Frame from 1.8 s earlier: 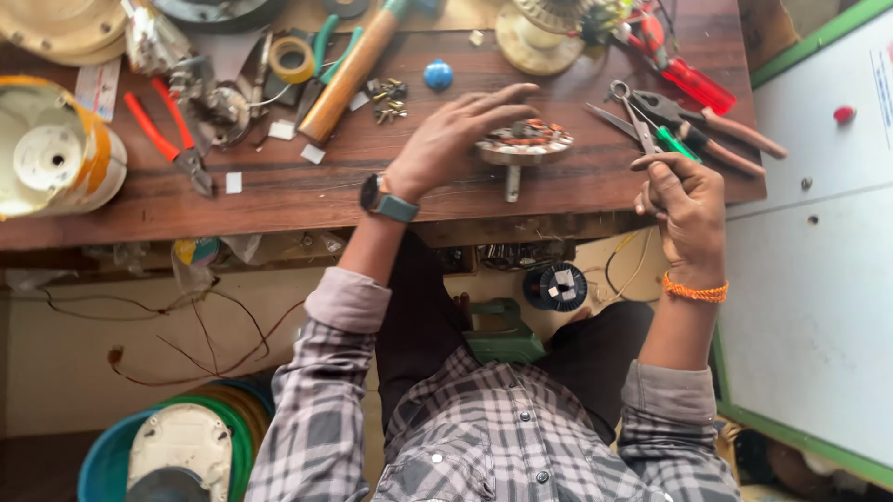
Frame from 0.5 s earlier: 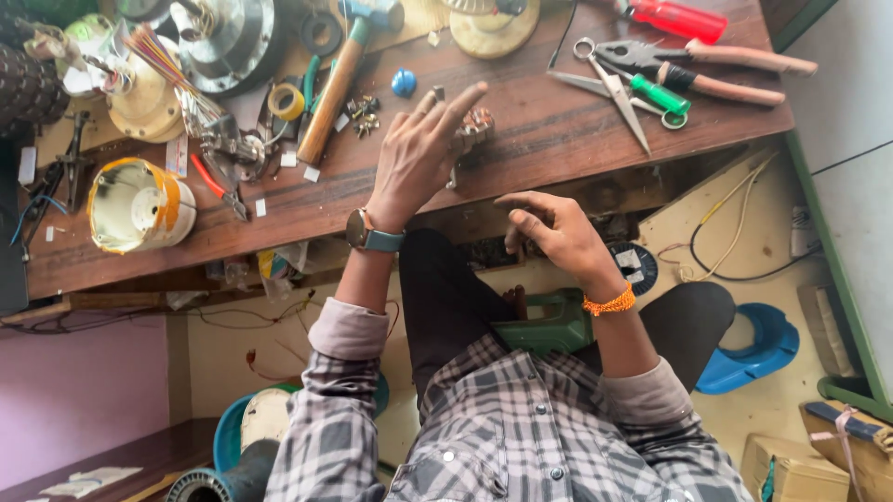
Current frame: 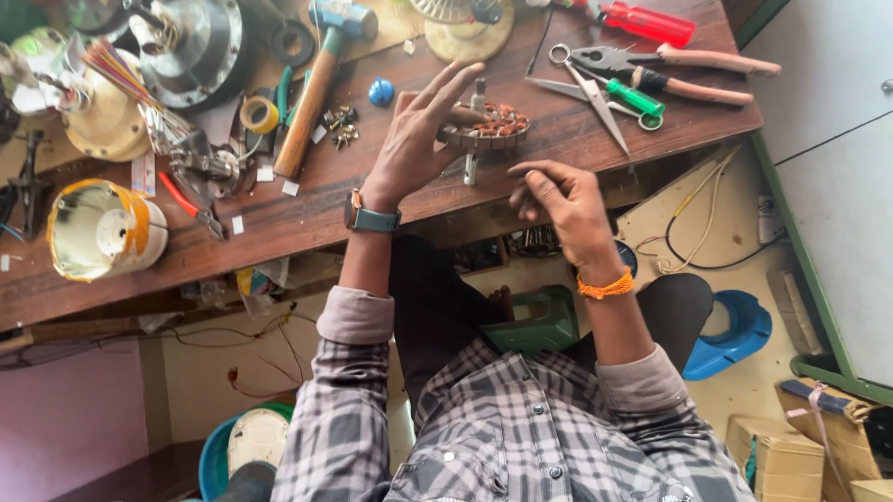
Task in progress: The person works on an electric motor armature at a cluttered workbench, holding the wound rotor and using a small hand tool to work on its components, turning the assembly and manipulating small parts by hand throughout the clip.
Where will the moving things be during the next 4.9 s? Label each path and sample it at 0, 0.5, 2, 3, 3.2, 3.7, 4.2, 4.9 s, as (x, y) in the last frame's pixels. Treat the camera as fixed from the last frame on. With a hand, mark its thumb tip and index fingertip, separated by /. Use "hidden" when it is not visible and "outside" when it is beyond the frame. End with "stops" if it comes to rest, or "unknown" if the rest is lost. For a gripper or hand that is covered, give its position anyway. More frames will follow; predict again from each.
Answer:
copper-wound motor armature with shaft: (483, 127) (501, 139) (498, 140) (519, 148) (515, 148) (510, 132) (494, 126) (489, 137)
left hand: (479, 144)/(472, 55) (501, 159)/(494, 92) (494, 170)/(470, 119) (533, 191)/(494, 132) (532, 186)/(494, 135) (508, 170)/(504, 105) (488, 158)/(496, 129) (474, 161)/(479, 136)
right hand: (530, 176)/(513, 174) (539, 126)/(535, 129) (527, 142)/(521, 150) (545, 157)/(559, 154) (541, 164)/(557, 160) (528, 153)/(536, 142) (508, 157)/(518, 150) (508, 160)/(513, 157)

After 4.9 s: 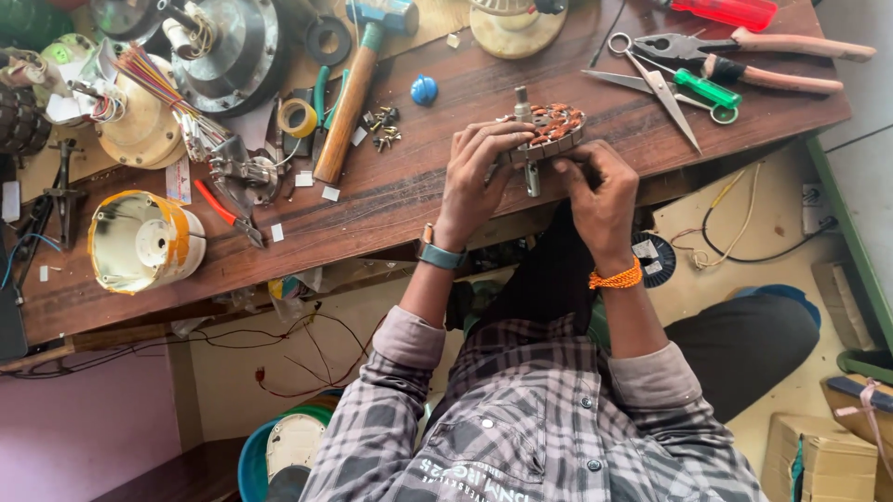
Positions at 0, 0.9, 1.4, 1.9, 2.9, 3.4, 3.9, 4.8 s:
copper-wound motor armature with shaft: (537, 134) (541, 122) (546, 124) (541, 126) (549, 127) (556, 123) (557, 125) (566, 121)
left hand: (520, 160)/(528, 134) (546, 142)/(540, 114) (551, 155)/(543, 125) (551, 158)/(537, 131) (564, 132)/(533, 53) (552, 138)/(545, 84) (549, 142)/(538, 97) (574, 153)/(571, 114)
right hand: (557, 158)/(562, 154) (564, 155)/(565, 146) (594, 150)/(600, 146) (591, 119)/(603, 111) (552, 102)/(563, 96) (553, 166)/(563, 166) (550, 172)/(560, 174) (582, 169)/(588, 165)

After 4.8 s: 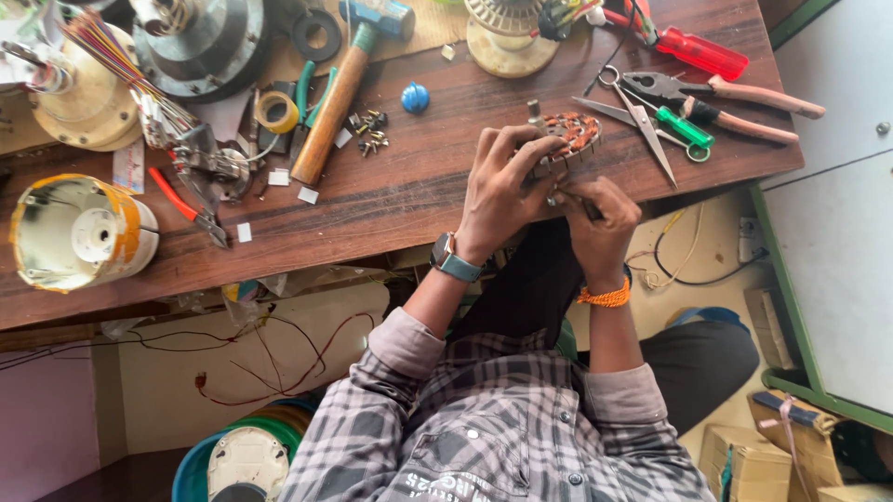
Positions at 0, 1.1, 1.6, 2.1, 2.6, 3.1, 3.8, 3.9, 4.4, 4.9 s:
left hand: (557, 175)/(558, 138) (564, 177)/(559, 135) (569, 139)/(545, 69) (541, 160)/(535, 104) (570, 172)/(562, 135) (535, 184)/(549, 148) (553, 183)/(549, 156) (553, 185)/(549, 156) (560, 188)/(555, 152) (564, 190)/(568, 149)
right hand: (561, 190)/(567, 187) (584, 112)/(591, 105) (575, 118)/(582, 117) (561, 183)/(569, 185) (577, 182)/(582, 180) (585, 161)/(597, 158) (606, 154)/(616, 148) (605, 156)/(618, 148) (574, 120)/(582, 115) (613, 201)/(622, 199)

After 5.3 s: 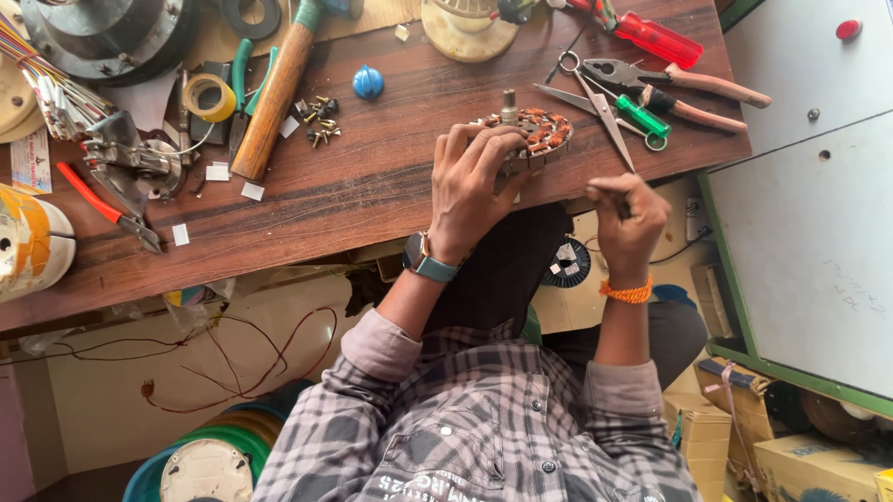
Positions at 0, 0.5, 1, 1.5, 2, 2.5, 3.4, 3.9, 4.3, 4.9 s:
left hand: (530, 172)/(522, 137) (527, 171)/(513, 143) (515, 144)/(491, 114) (527, 146)/(508, 98) (508, 161)/(494, 115) (544, 169)/(539, 124) (530, 169)/(530, 134) (528, 174)/(538, 143) (537, 182)/(532, 128) (539, 187)/(507, 57)
right hand: (587, 184)/(594, 183) (584, 119)/(594, 118) (526, 98)/(535, 88) (539, 157)/(552, 155) (526, 180)/(541, 185) (547, 171)/(553, 174) (581, 141)/(583, 141) (572, 149)/(579, 145) (552, 120)/(554, 112) (547, 109)/(557, 102)

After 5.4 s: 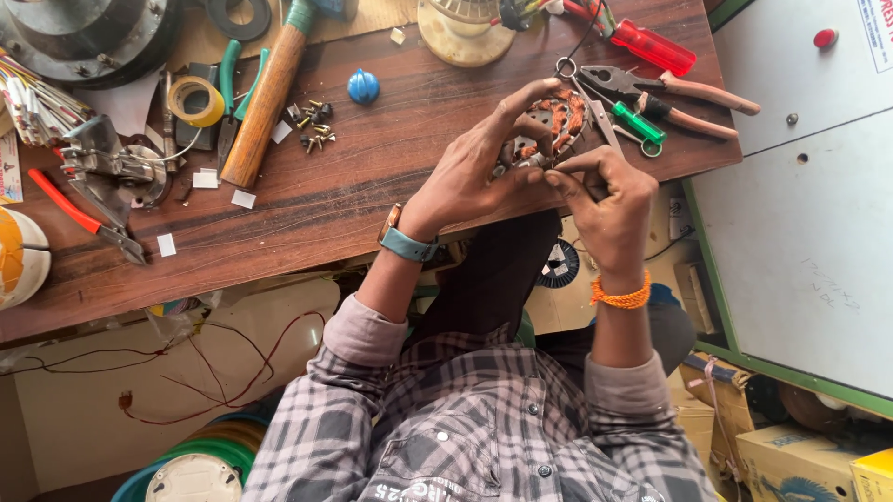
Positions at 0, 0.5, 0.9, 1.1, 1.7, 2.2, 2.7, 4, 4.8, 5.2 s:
copper-wound motor armature with shaft: (541, 135) (541, 131) (537, 128) (533, 126) (497, 134) (511, 138) (507, 141) (531, 140) (528, 140) (522, 138)
left hand: (540, 182)/(540, 80) (538, 168)/(544, 109) (561, 161)/(549, 117) (555, 160)/(547, 125) (492, 169)/(490, 131) (524, 166)/(519, 131) (536, 170)/(525, 134) (547, 182)/(543, 69) (530, 171)/(545, 135) (515, 170)/(535, 134)
right hand: (550, 172)/(565, 170) (549, 159)/(559, 161) (558, 160)/(560, 160) (570, 165)/(579, 163) (564, 179)/(576, 178) (568, 166)/(571, 162) (536, 113)/(543, 111) (550, 168)/(560, 178) (534, 194)/(543, 200) (568, 150)/(580, 151)

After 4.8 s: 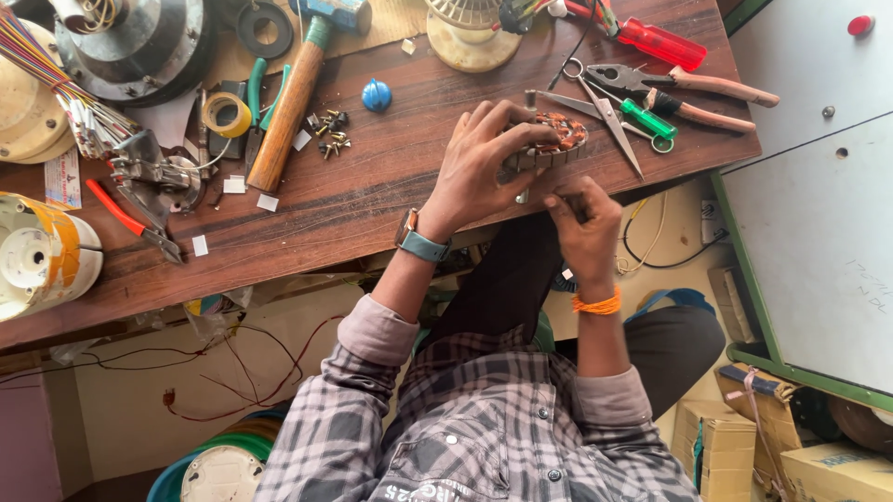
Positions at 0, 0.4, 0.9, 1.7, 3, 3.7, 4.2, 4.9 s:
copper-wound motor armature with shaft: (537, 141) (532, 139) (538, 141) (544, 131) (558, 129) (542, 132) (549, 132) (557, 135)
left hand: (541, 171)/(554, 135) (527, 171)/(543, 135) (553, 169)/(519, 123) (548, 140)/(529, 88) (581, 175)/(558, 130) (535, 165)/(538, 123) (550, 158)/(556, 120) (557, 164)/(564, 127)
right hand: (547, 195)/(557, 200) (576, 148)/(590, 149) (557, 106)/(571, 101) (556, 122)/(573, 125) (579, 164)/(585, 166) (559, 173)/(573, 170) (585, 170)/(590, 178) (593, 113)/(603, 114)

